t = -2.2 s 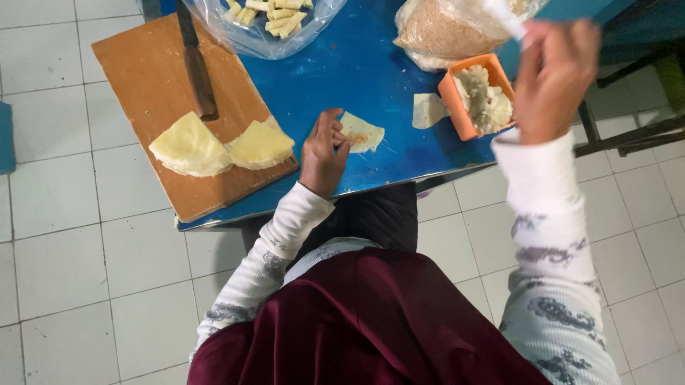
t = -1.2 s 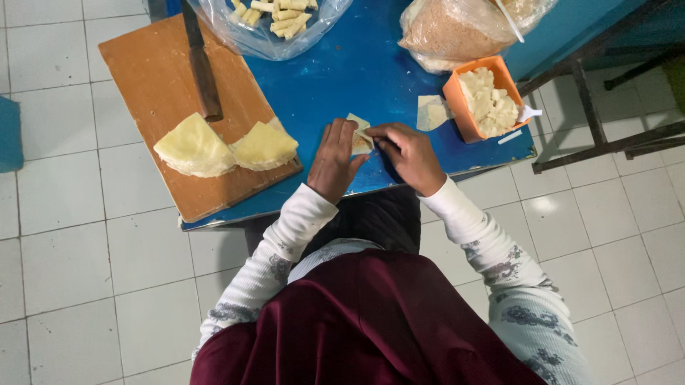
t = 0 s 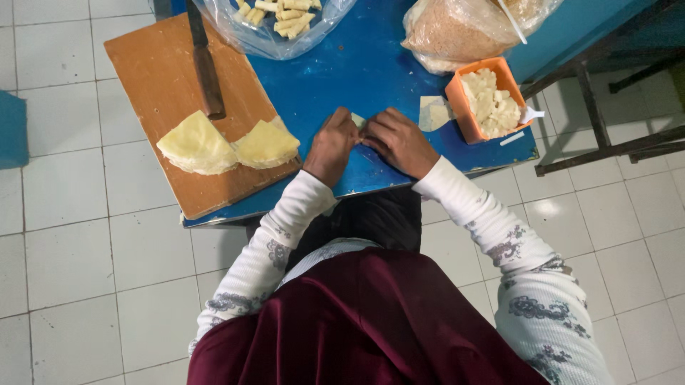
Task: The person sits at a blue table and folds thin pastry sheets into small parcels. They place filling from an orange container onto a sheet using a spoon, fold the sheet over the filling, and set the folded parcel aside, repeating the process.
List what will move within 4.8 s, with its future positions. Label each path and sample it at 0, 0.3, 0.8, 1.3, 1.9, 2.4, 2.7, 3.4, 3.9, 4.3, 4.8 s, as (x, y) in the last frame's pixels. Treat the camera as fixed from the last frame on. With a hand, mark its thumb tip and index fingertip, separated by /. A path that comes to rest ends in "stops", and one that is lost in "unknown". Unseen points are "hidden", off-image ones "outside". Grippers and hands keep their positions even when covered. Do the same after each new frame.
pastry sheet with filling: (359, 127) (358, 127) (357, 124) (349, 110) hidden hidden hidden hidden hidden hidden hidden
smaller stack of pastry sheets: (267, 144) (267, 144) (267, 144) (267, 144) (267, 144) (263, 121) (297, 121) (338, 132) (327, 136) (334, 130) (342, 140)
thin pastry sheet: hidden hidden hidden hidden hidden hidden hidden (361, 113) (354, 101) stops
left hand: (356, 133)/(354, 135) (354, 132)/(355, 131) (351, 132)/(349, 130) (318, 175)/(321, 164) (268, 194)/(261, 183) (270, 176)/(263, 164) (306, 134)/(300, 128) (342, 134)/(331, 131) (322, 142)/(315, 125) (330, 134)/(334, 119) (352, 137)/(339, 129)
right hand: (365, 144)/(367, 134) (363, 134)/(365, 130) (371, 139)/(362, 127) (363, 102)/(341, 79) (306, 26)/(325, 6) (277, 131)/(277, 116) (311, 142)/(312, 125) (375, 110)/(372, 111) (364, 106)/(359, 96) (348, 135)/(348, 127) (361, 131)/(357, 133)

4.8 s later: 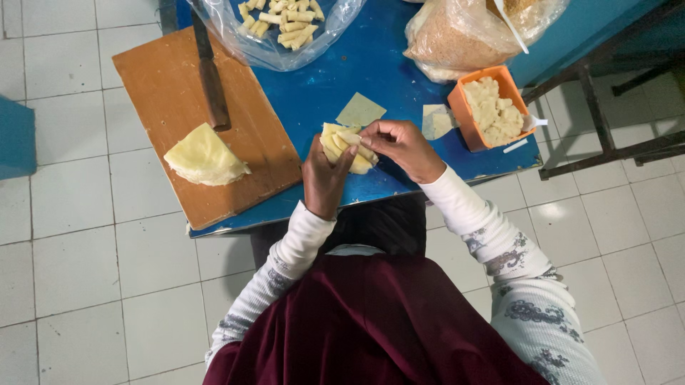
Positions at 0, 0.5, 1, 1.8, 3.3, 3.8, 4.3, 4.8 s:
smaller stack of pastry sheets: (346, 149) (338, 151) (335, 141) (347, 153) (321, 147) (334, 145) (338, 145) (337, 150)
torn pastry sheet: (351, 139) (373, 126) (350, 135) (396, 118) (437, 112) stops
left hand: (355, 146)/(342, 138) (341, 150)/(331, 140) (344, 147)/(336, 132) (342, 155)/(336, 137) (317, 160)/(311, 134) (335, 153)/(331, 138) (340, 156)/(336, 137) (334, 159)/(331, 140)
right hand: (365, 140)/(360, 142) (388, 117)/(387, 117) (363, 151)/(359, 144) (411, 113)/(407, 117) (365, 132)/(360, 124) (347, 149)/(348, 142) (354, 152)/(350, 144) (357, 145)/(358, 143)

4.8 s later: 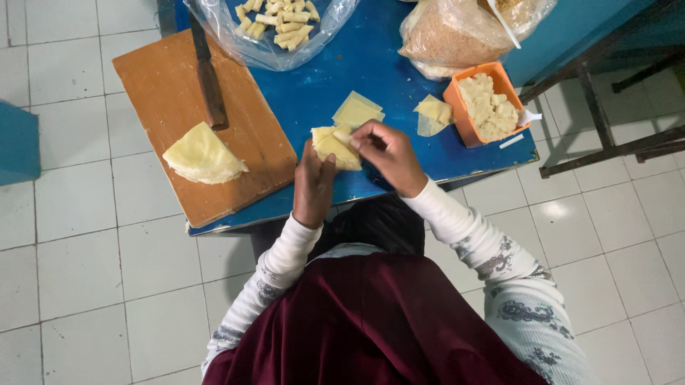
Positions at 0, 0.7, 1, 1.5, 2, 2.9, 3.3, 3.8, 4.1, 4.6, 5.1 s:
smaller stack of pastry sheets: (335, 149) (312, 147) (321, 143) (336, 148) (339, 153) (343, 154) (344, 155) (334, 155) (335, 153) (311, 151) (307, 152)
thin pastry sheet: (346, 136) (356, 117) stops
thin pastry sheet: hidden hidden hidden (340, 142) (340, 143) (342, 143) (346, 146) (355, 137) (360, 144) (400, 104) (358, 128)
left hand: (332, 157)/(328, 138) (307, 156)/(301, 134) (314, 151)/(314, 131) (345, 149)/(332, 138) (342, 151)/(334, 142) (344, 152)/(333, 142) (351, 158)/(339, 149) (324, 148)/(327, 146) (325, 149)/(324, 150) (295, 148)/(300, 136) (289, 152)/(292, 137)
right hand: (354, 143)/(355, 142) (362, 135)/(360, 128) (357, 138)/(356, 126) (353, 143)/(350, 143) (357, 146)/(351, 148) (356, 150)/(353, 143) (352, 146)/(349, 149) (368, 130)/(361, 131) (368, 141)/(363, 127) (397, 107)/(398, 93) (352, 145)/(347, 137)

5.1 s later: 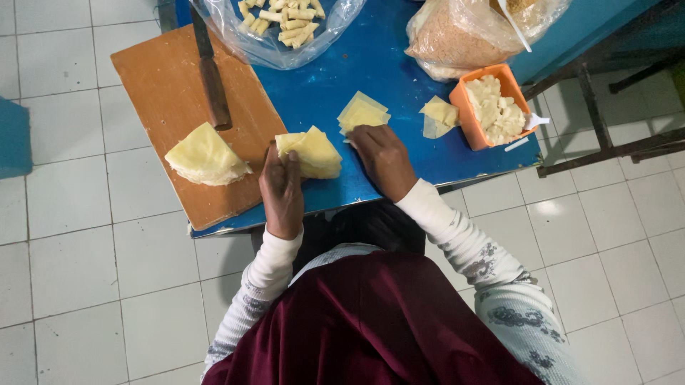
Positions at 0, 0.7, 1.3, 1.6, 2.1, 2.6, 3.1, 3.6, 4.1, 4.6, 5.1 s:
smaller stack of pastry sheets: (310, 153) (330, 153) (311, 148) (312, 144) (335, 139) (341, 150) (344, 156) (306, 157) (305, 158) (317, 157) (338, 160)
thin pastry sheet: hidden (342, 152) (356, 136) (359, 134) hidden hidden hidden hidden hidden hidden hidden
thin pastry sheet: hidden hidden hidden hidden hidden (347, 147) (364, 145) (358, 139) (357, 138) hidden hidden
thin pastry sheet: hidden hidden hidden hidden hidden hidden hidden hidden (373, 125) (361, 147) hidden
left hand: (292, 153)/(296, 137) (325, 149)/(330, 147) (296, 156)/(297, 131) (298, 152)/(294, 129) (320, 143)/(327, 140) (346, 150)/(332, 150) (336, 158)/(328, 151) (288, 157)/(292, 149) (278, 151)/(289, 149) (290, 148)/(304, 148) (336, 156)/(325, 151)
right hand: (356, 145)/(351, 137) (343, 166)/(347, 152) (367, 143)/(366, 136) (364, 154)/(362, 144) (346, 155)/(350, 143) (356, 154)/(356, 146) (377, 135)/(373, 135) (375, 144)/(374, 138) (379, 125)/(379, 123) (362, 165)/(361, 154) (357, 148)/(355, 149)

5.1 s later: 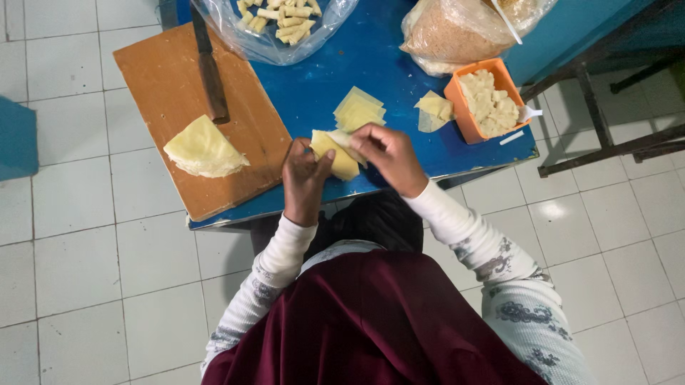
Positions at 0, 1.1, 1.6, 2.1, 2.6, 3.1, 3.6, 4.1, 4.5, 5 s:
smaller stack of pastry sheets: (335, 155) (328, 144) (336, 146) (336, 151) (340, 154) (340, 154) (322, 146) (281, 139) (269, 143) (269, 143)
thin pastry sheet: (347, 142) (363, 163) (363, 163) (363, 163) (363, 163) (363, 163) (363, 163) hidden hidden hidden
thin pastry sheet: hidden hidden hidden (340, 147) (341, 144) (342, 146) (353, 135) (360, 155) stops
left hand: (333, 151)/(323, 146) (302, 142)/(314, 137) (326, 146)/(328, 142) (334, 148)/(327, 149) (335, 151)/(329, 155) (333, 149)/(332, 151) (312, 143)/(308, 144) (268, 143)/(255, 115) (315, 167)/(317, 143) (347, 188)/(356, 164)
right hand: (354, 143)/(352, 144) (347, 164)/(351, 143) (342, 150)/(343, 144) (346, 149)/(343, 147) (352, 140)/(353, 144) (354, 142)/(357, 145) (381, 131)/(377, 128) (366, 170)/(365, 163) (359, 172)/(359, 163) (375, 156)/(383, 151)

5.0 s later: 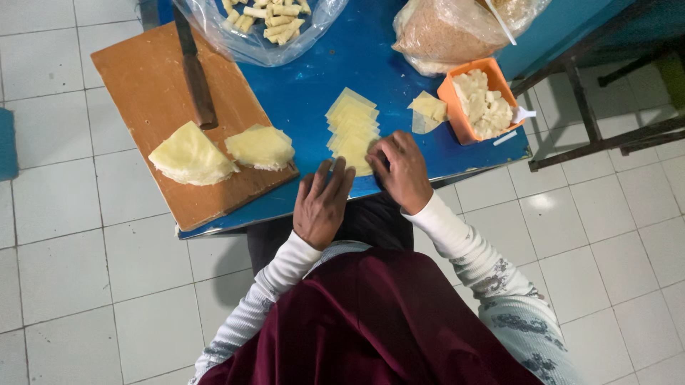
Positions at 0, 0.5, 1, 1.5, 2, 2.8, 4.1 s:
left hand: (340, 190)/(349, 167) (347, 187)/(352, 167) (337, 182)/(341, 164) (342, 183)/(342, 164) (347, 186)/(343, 159) (353, 178)/(345, 165) (351, 173)/(347, 160)
right hand: (368, 157)/(376, 152) (455, 122)/(452, 110) (448, 122)/(463, 106) (435, 138)/(446, 118) (386, 154)/(363, 136) (389, 135)/(359, 115) (382, 127)/(345, 114)

